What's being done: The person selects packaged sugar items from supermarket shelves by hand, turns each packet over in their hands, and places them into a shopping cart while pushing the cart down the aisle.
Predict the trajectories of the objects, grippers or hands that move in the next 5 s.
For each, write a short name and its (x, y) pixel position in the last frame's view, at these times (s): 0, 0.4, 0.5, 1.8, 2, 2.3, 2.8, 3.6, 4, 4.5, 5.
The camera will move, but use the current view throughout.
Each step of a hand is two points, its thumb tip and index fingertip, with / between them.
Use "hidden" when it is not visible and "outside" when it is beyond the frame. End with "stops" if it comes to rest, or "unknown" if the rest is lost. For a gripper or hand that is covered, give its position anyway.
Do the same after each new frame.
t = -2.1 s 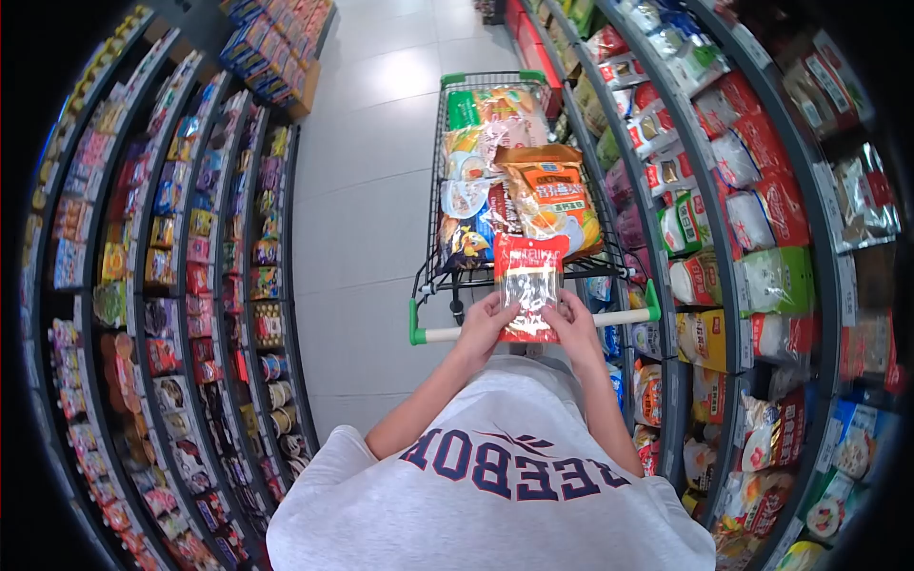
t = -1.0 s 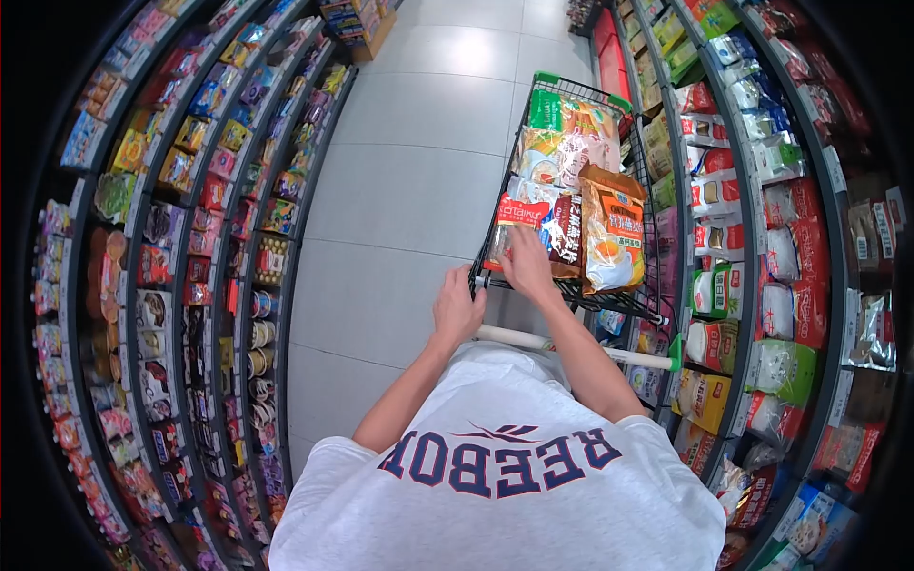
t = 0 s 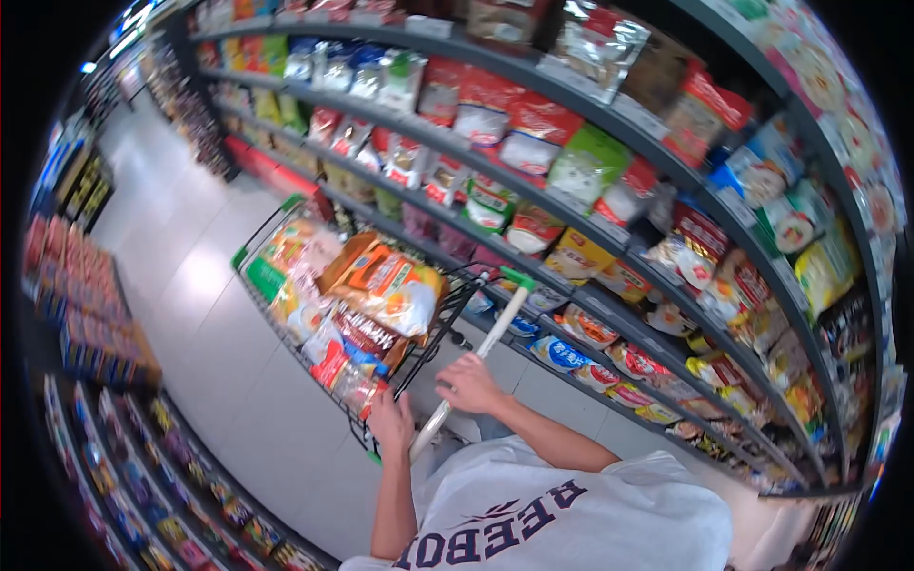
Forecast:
clear rock sugar pouch with red labels: (627, 194) (627, 194) (627, 194) (629, 195) (639, 201) (643, 265) (589, 340) (566, 334) (571, 328) (562, 339) (587, 321)
left hand: (403, 395)/(393, 390) (405, 397)/(398, 396) (406, 399)/(398, 398) (415, 409)/(398, 404) (426, 414)/(406, 408) (494, 393)/(470, 383) (566, 375)/(542, 359) (570, 377)/(549, 361) (581, 380)/(553, 354) (558, 379)/(549, 360) (587, 372)/(554, 350)
right hand: (439, 390)/(444, 382) (444, 397)/(448, 391) (450, 401)/(449, 390) (624, 210)/(631, 207) (643, 224)/(650, 209) (647, 283)/(642, 271) (602, 347)/(594, 336) (588, 376)/(566, 335) (589, 372)/(571, 329) (581, 360)/(566, 326) (597, 341)/(580, 324)

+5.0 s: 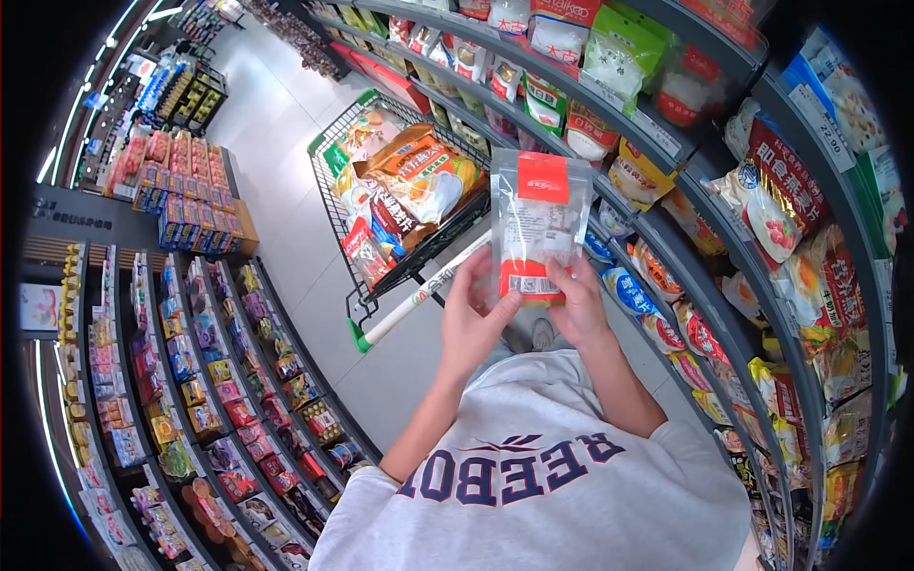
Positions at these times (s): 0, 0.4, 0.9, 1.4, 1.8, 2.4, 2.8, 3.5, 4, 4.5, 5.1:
clear rock sugar pouch with red labels: (538, 227) (523, 232) (520, 228) (524, 224) (522, 223) (552, 226) (572, 208) (541, 231) (546, 235) (532, 230) (515, 222)
left hand: (519, 293)/(492, 253) (524, 300)/(501, 259) (518, 299)/(494, 255) (521, 296)/(495, 251) (519, 295)/(494, 249) (485, 275)/(465, 244) (485, 275)/(470, 245) (488, 274)/(477, 246) (485, 271)/(478, 244) (503, 282)/(481, 243) (510, 285)/(477, 242)
right hand: (550, 258)/(546, 233) (524, 280)/(533, 235) (517, 285)/(528, 230) (519, 281)/(530, 227) (517, 280)/(528, 225) (554, 246)/(561, 216) (561, 238)/(572, 205) (548, 254)/(556, 209) (556, 254)/(563, 207) (536, 248)/(553, 198) (512, 287)/(530, 207)

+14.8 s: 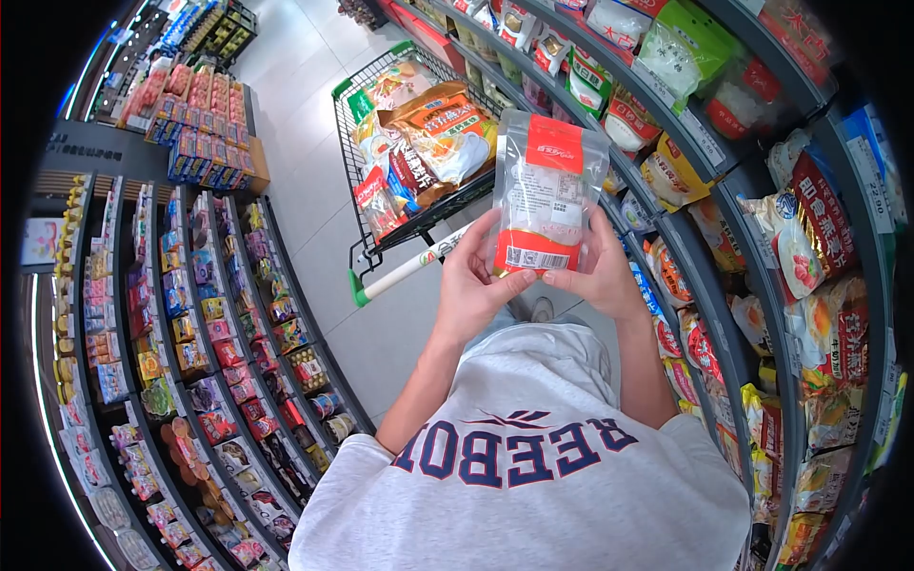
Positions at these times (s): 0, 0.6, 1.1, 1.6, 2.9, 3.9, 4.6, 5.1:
clear rock sugar pouch with red labels: (548, 196) (554, 196) (557, 215) (607, 201) (526, 221) (567, 252) (559, 246) (548, 266)
left hand: (534, 273)/(500, 211) (536, 278)/(509, 216) (537, 287)/(519, 227) (507, 255)/(494, 220) (509, 262)/(499, 225) (532, 293)/(525, 252) (533, 302)/(522, 271) (535, 314)/(525, 287)
right hand: (547, 278)/(565, 194) (549, 284)/(569, 197) (547, 262)/(559, 212) (589, 231)/(603, 195) (523, 266)/(536, 211) (611, 256)/(554, 229) (557, 276)/(558, 244) (546, 289)/(549, 262)

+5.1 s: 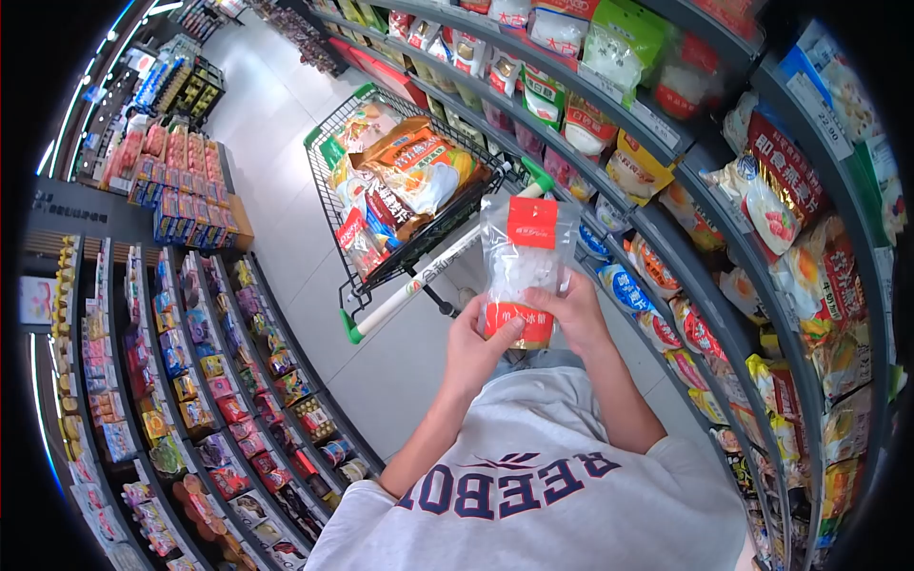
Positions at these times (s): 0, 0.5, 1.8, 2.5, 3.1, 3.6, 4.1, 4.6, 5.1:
clear rock sugar pouch with red labels: (526, 271) (537, 259) (379, 221) (375, 207) (372, 212) (379, 217) stops
left hand: (520, 318)/(507, 295) (525, 301)/(518, 286) (349, 269)/(337, 261) (385, 231)/(369, 206) (392, 248)/(363, 200) (393, 249)/(364, 202) (390, 238)/(367, 203) (403, 237)/(402, 224) (451, 209)/(449, 192)
right hand: (527, 292)/(527, 268) (538, 298)/(540, 280) (393, 233)/(398, 205) (393, 236)/(385, 230) (377, 241)/(378, 230) (403, 241)/(421, 220) (402, 237)/(418, 219) (548, 182)/(562, 178) (654, 180)/(673, 187)

